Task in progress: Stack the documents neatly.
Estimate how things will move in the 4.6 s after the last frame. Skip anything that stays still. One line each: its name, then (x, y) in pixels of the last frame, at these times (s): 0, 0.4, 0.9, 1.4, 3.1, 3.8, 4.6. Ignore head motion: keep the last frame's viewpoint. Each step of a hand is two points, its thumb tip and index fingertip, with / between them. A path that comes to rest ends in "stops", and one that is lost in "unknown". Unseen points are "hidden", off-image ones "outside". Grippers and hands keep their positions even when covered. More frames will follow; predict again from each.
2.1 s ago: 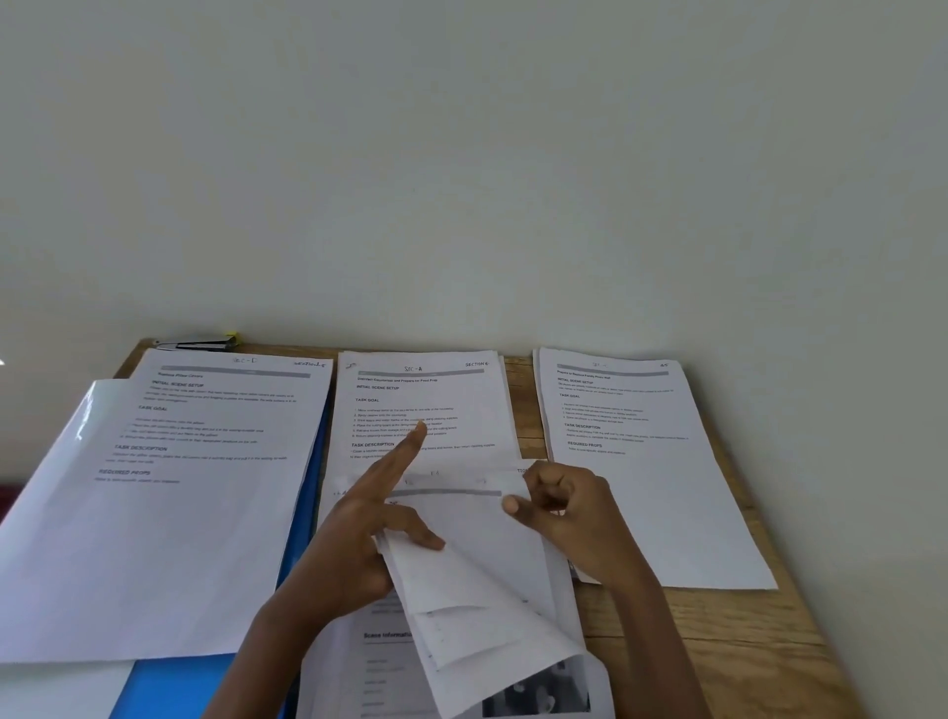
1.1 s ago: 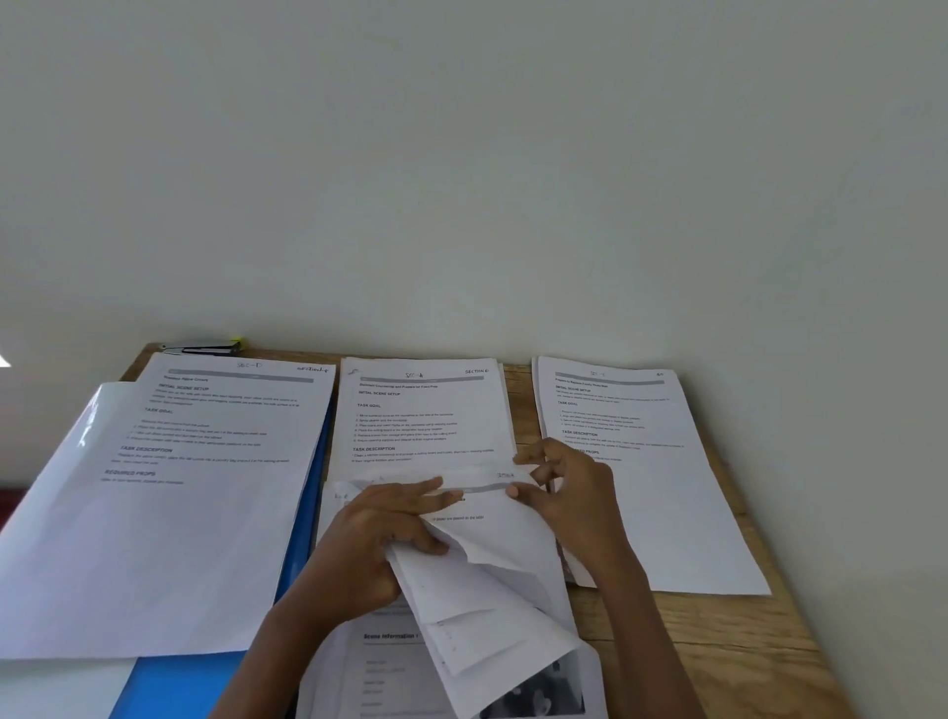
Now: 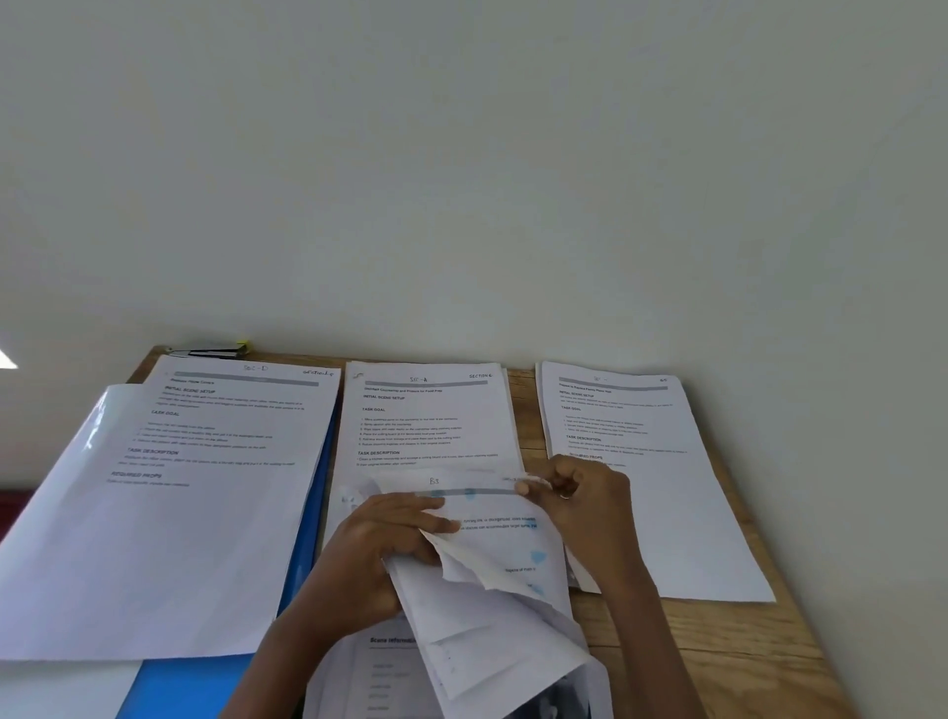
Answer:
sheet with photos and QR code: hidden hidden (511, 530) (512, 528) (682, 372) (671, 389) (702, 394)
left hand: (452, 586)/(451, 553) (452, 590)/(456, 554) (445, 577)/(453, 541) (430, 573)/(453, 538) (445, 540)/(439, 502) (450, 546)/(441, 522) (444, 530)/(446, 485)
right hand: (515, 483)/(527, 486) (526, 516)/(508, 483) (536, 480)/(540, 459) (536, 473)/(557, 503) (782, 418)/(807, 404) (755, 422)/(780, 402) (782, 433)/(811, 415)

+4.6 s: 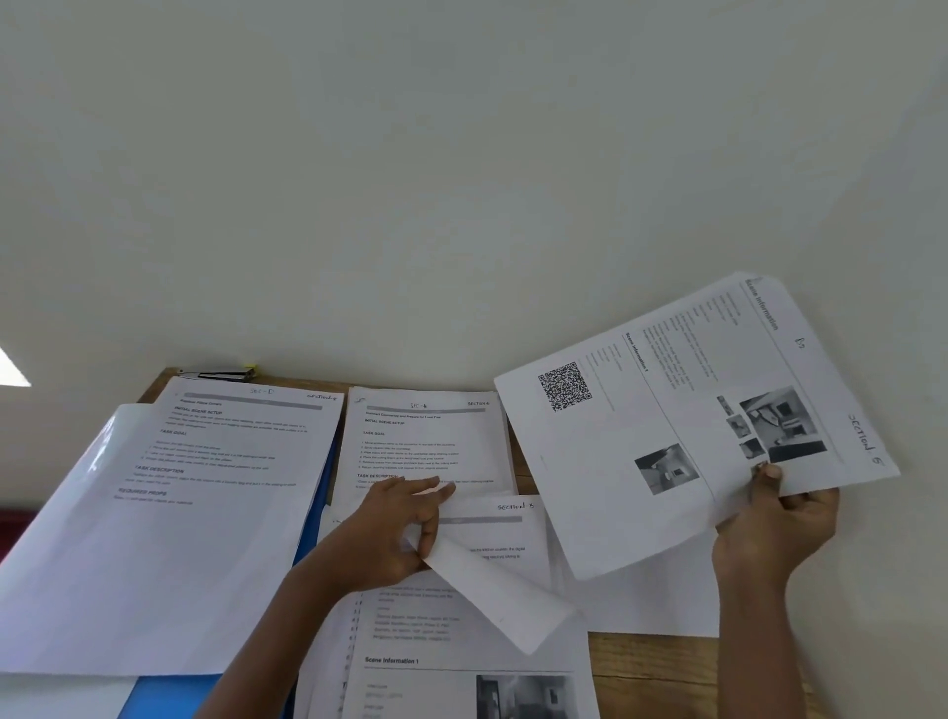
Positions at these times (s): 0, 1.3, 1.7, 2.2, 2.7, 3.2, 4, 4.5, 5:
sheet with photos and QR code: (689, 424) (482, 575) (482, 579) hidden hidden hidden hidden hidden hidden
left hand: (439, 553)/(442, 509) (427, 562)/(438, 555) (419, 586)/(434, 559) (429, 603)/(465, 523) (421, 641)/(441, 599) (419, 664)/(439, 614) (405, 623)/(441, 600) (458, 571)/(465, 573) (444, 571)/(469, 553)
right hand: (764, 462)/(792, 446) (506, 577)/(496, 544) (519, 605)/(508, 581) (504, 498)/(510, 489) (521, 566)/(519, 559) (536, 507)/(533, 500) (525, 529)/(546, 484) (514, 526)/(536, 492) (502, 537)/(536, 471)

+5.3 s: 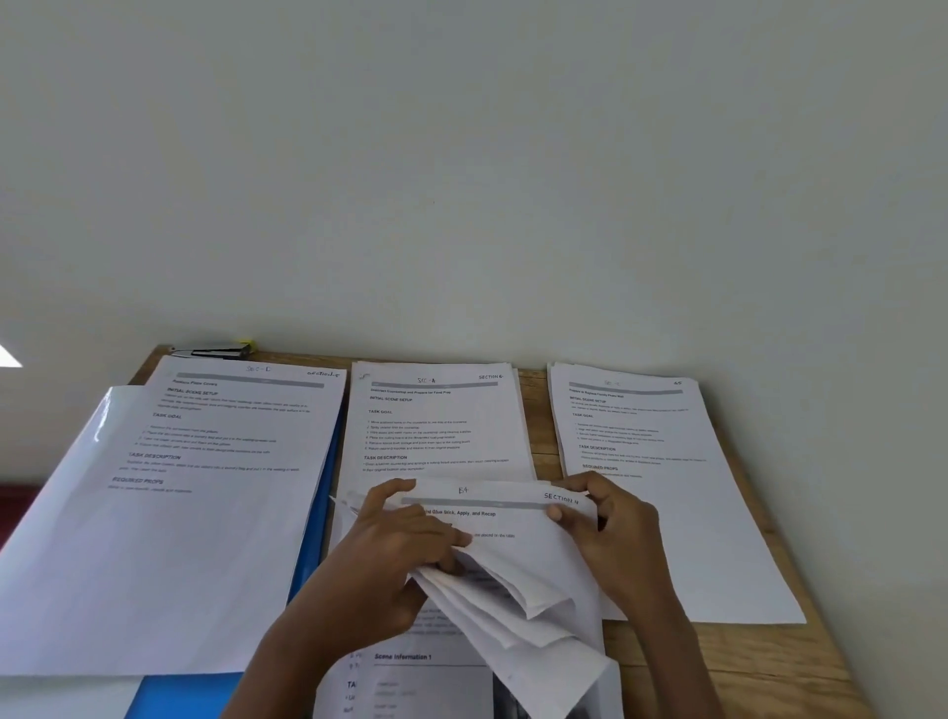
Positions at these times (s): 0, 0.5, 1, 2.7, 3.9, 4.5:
printed sheet with blue ink spots: hidden (489, 508) (495, 510) hidden (514, 556) (527, 523)
left hand: (431, 630)/(460, 591) (435, 602)/(465, 578) (436, 597)/(468, 573) (462, 537)/(473, 513) (420, 541)/(442, 531) (440, 551)/(454, 533)
right hand: (547, 503)/(558, 491) (555, 543)/(547, 523) (575, 510)/(553, 466) unknown

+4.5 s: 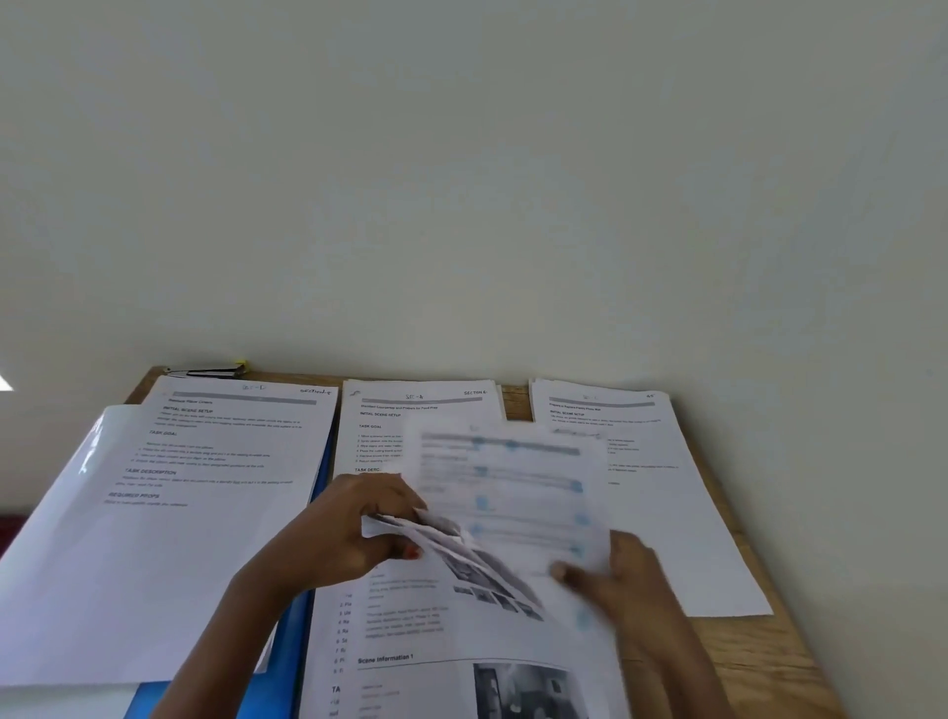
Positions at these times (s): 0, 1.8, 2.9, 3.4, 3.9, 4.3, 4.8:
left hand: (430, 545)/(443, 531) (442, 551)/(442, 519) (430, 633)/(448, 583) (436, 631)/(452, 594) (426, 609)/(449, 575) (429, 614)/(453, 576) (442, 534)/(428, 458)
right hand: (548, 563)/(557, 543) (531, 557)/(509, 545) (522, 523)/(514, 510) (544, 493)/(519, 515) (527, 521)/(523, 497) (503, 511)/(516, 475) (526, 605)/(516, 551)

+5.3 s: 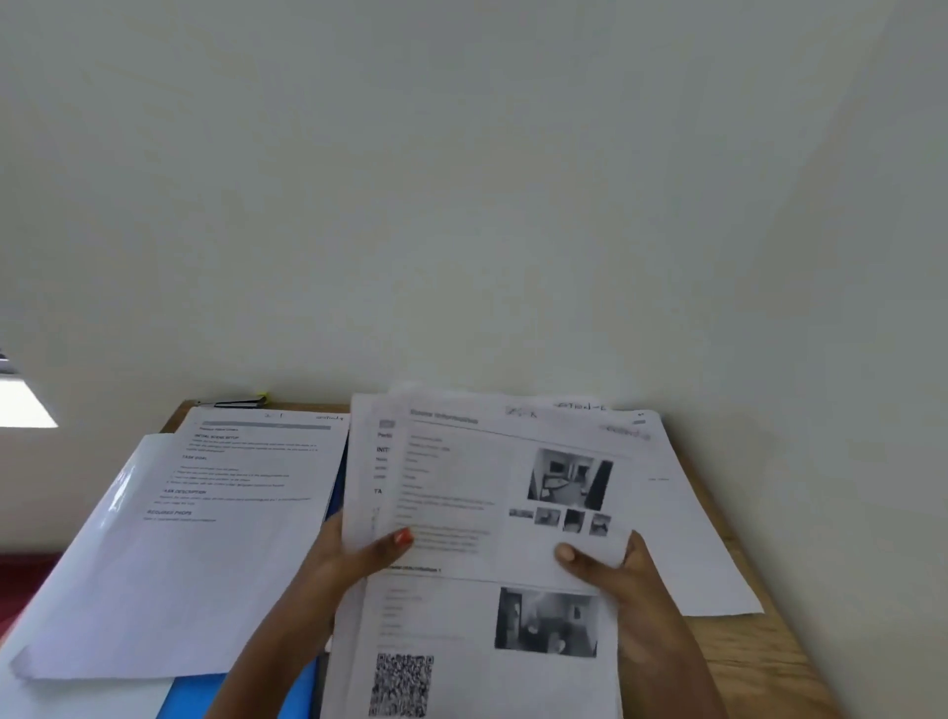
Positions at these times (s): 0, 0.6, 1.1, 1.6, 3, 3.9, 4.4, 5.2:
stack of printed documents with photo cover page: (486, 571) (473, 593) (489, 562) (487, 552) (453, 620) (453, 634) stops
left hand: (421, 578)/(420, 500) (420, 579)/(416, 493) (441, 555)/(432, 494) (439, 634)/(424, 530) (418, 519)/(363, 430) (414, 529)/(403, 516) (419, 526)/(401, 494) (419, 532)/(418, 502)
right hand: (548, 575)/(555, 510) (559, 567)/(576, 517) (538, 571)/(571, 494) (544, 616)/(545, 529) (519, 491)/(521, 477) (475, 506)/(480, 484) (497, 511)/(496, 510) (468, 497)/(471, 483)

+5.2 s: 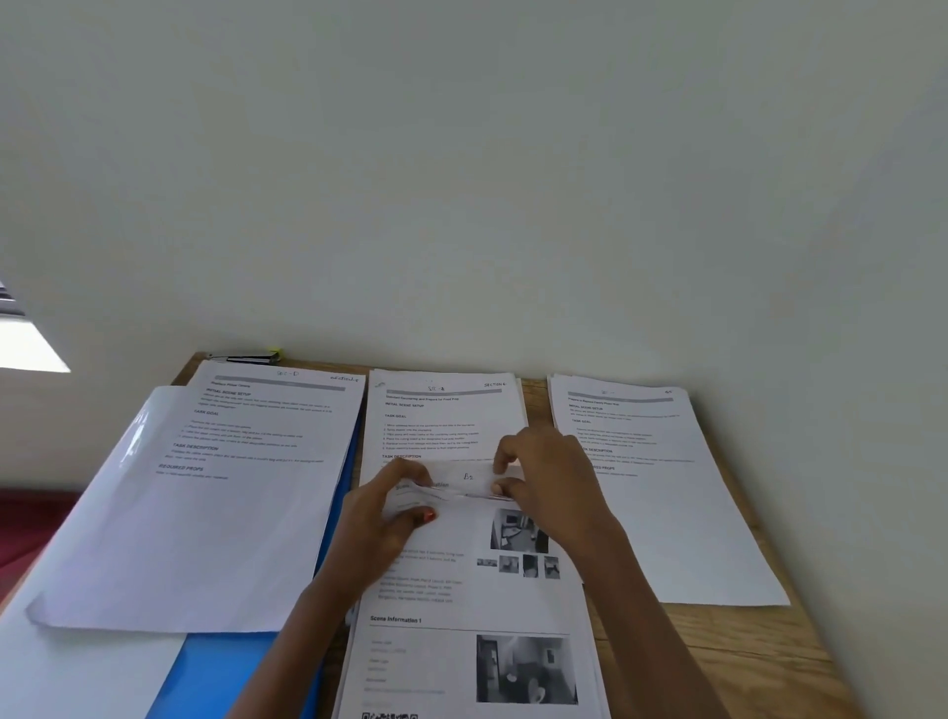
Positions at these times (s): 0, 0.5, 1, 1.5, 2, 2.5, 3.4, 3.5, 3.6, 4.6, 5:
left hand: (435, 504)/(437, 476) (440, 503)/(430, 474) (440, 503)/(433, 473) (444, 503)/(433, 473) (443, 501)/(434, 474) (442, 501)/(435, 453) (444, 507)/(441, 482) (445, 508)/(442, 483) (441, 510)/(440, 482) (444, 510)/(448, 479) (444, 511)/(450, 467)
right hand: (488, 472)/(491, 457) (489, 485)/(490, 453) (491, 477)/(487, 448) (485, 480)/(486, 456) (496, 462)/(488, 464) (482, 498)/(486, 498) (492, 481)/(498, 478) (495, 472)/(496, 472) (495, 470)/(493, 470) (490, 473)/(494, 465) (507, 501)/(508, 499)

